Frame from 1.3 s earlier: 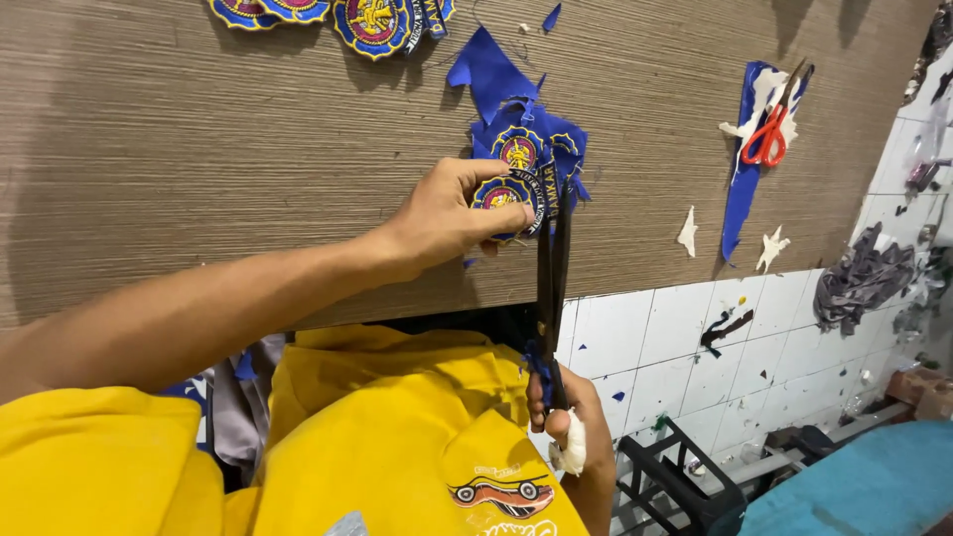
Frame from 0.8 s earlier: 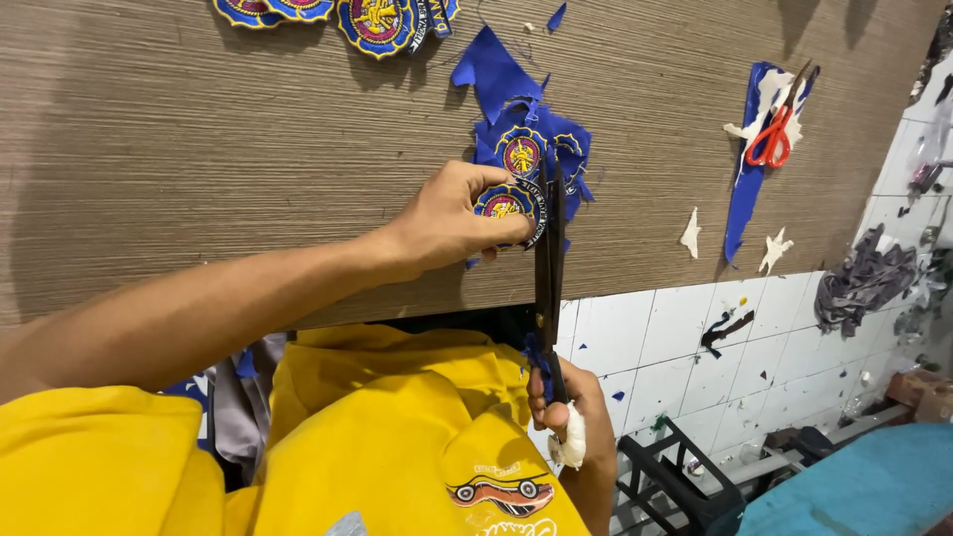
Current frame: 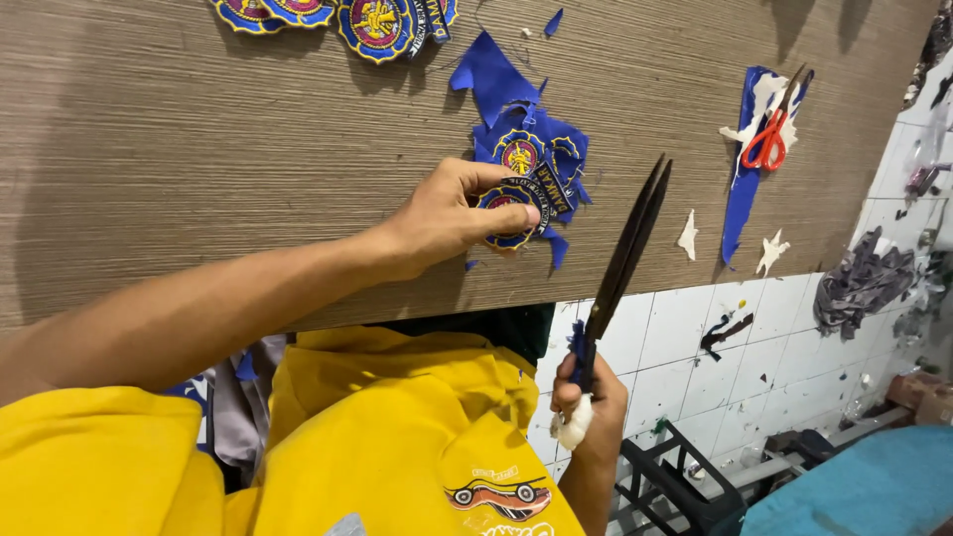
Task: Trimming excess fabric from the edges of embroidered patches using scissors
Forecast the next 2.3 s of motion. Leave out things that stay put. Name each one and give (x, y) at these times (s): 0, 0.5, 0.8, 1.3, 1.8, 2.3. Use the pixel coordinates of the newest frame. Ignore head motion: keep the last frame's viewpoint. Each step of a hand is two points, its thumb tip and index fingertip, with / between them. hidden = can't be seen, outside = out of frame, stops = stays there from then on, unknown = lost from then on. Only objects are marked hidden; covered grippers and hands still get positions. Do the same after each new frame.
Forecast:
large black scissors: (612, 290) (571, 291) (571, 288) (570, 292) stops
right hand: (566, 383)/(561, 375) (540, 383)/(582, 394) (531, 386)/(588, 395) (535, 394)/(590, 399) (543, 412)/(577, 396) (541, 396)/(598, 403)

